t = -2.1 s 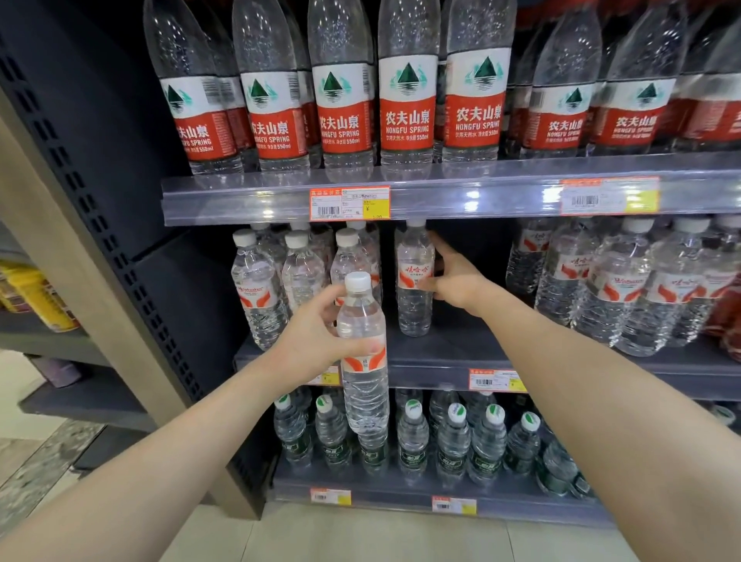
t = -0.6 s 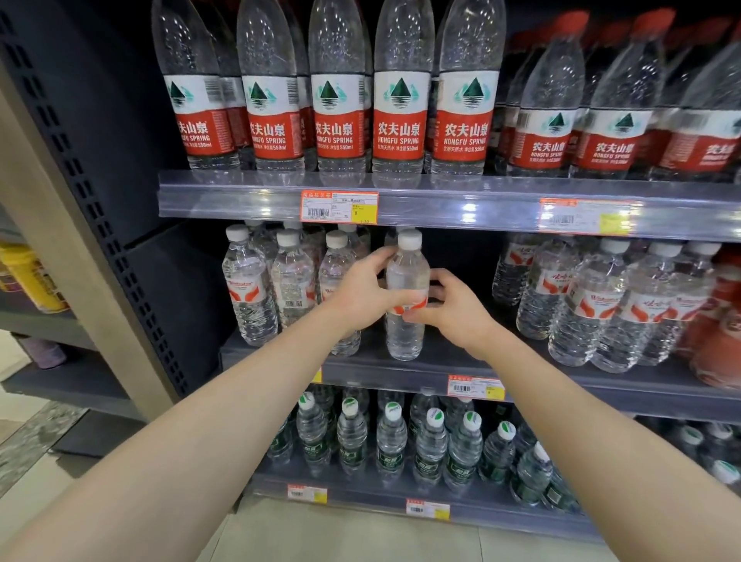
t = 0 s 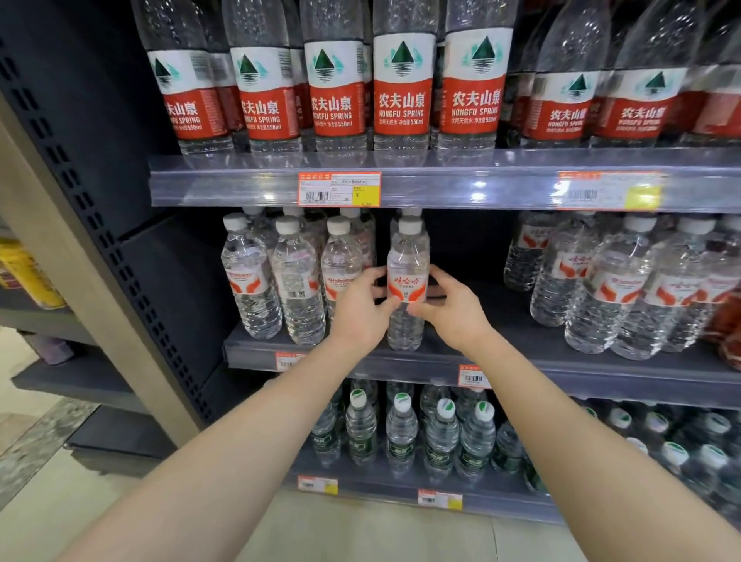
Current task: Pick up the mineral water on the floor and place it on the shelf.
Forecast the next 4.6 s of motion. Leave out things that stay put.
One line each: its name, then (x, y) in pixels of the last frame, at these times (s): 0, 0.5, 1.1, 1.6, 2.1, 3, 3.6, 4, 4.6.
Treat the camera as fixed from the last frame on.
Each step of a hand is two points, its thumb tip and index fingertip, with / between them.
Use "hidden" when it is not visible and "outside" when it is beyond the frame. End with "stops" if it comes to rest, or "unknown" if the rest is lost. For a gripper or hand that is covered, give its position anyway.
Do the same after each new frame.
clear water bottle with red and white label: (340, 273) (340, 273) (340, 273) (327, 290) (333, 287) (338, 292) (332, 290) (333, 287) (326, 283)
left hand: (400, 296)/(387, 266) (399, 298)/(387, 270) (396, 307)/(385, 273) (344, 302)/(319, 281) (351, 302)/(332, 278) (331, 302)/(317, 269) (340, 299)/(333, 288) (331, 301)/(337, 293) (331, 307)/(315, 279)
right hand: (408, 307)/(421, 265) (413, 306)/(425, 262) (411, 313)/(425, 267) (404, 320)/(424, 284) (358, 324)/(360, 296) (337, 307)/(365, 288) (344, 313)/(358, 286) (336, 304)/(356, 279) (330, 301)/(348, 257)

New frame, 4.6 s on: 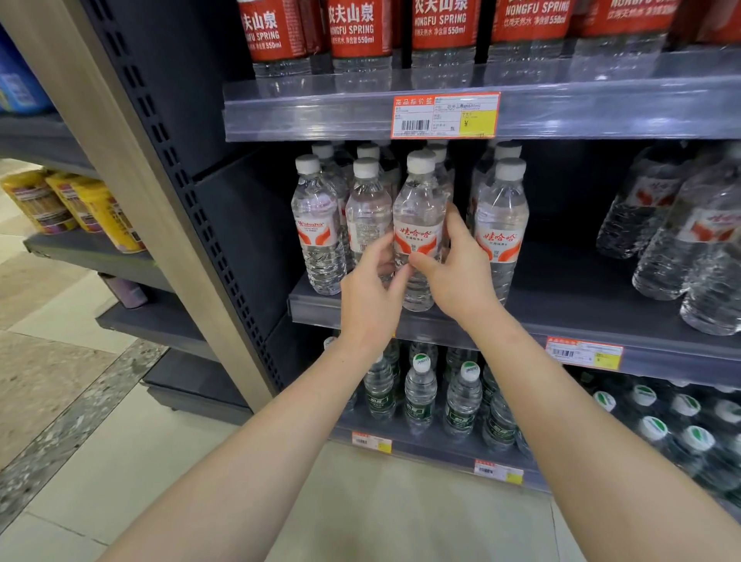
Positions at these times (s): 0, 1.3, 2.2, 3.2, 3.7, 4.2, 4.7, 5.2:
clear water bottle with red and white label: (318, 228) (318, 228) (318, 228) (318, 228) (318, 228) (319, 227) (289, 227) (291, 251)
left hand: (409, 263)/(392, 231) (385, 260)/(371, 243) (378, 256)/(346, 221) (368, 259)/(368, 222) (361, 256)/(348, 235) (348, 247)/(302, 231) (306, 245)/(275, 232) (293, 279)/(291, 251)
right hand: (408, 257)/(430, 209) (422, 252)/(451, 212) (424, 254)/(427, 245) (380, 274)/(402, 230) (381, 290)/(393, 237) (379, 288)/(389, 260) (340, 287)/(336, 261) (309, 266)/(308, 231)

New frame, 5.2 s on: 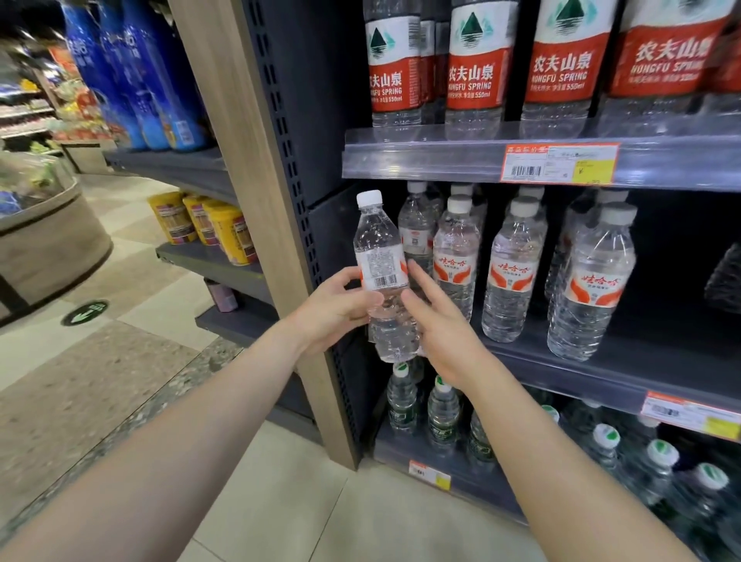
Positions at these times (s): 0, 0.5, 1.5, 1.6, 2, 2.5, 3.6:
clear water bottle with red and white label: (386, 277) (403, 268) (404, 257) stops
left hand: (383, 303)/(380, 276) (389, 291)/(396, 260) (394, 273)/(392, 253) (393, 270)/(392, 248) (392, 270)/(391, 247) (464, 304)/(455, 294) (529, 294)/(492, 275)
right hand: (402, 292)/(402, 260) (393, 293)/(413, 266) (399, 304)/(423, 265) (394, 309)/(418, 261) (398, 311)/(409, 256) (529, 293)/(510, 302) (573, 321)/(611, 290)

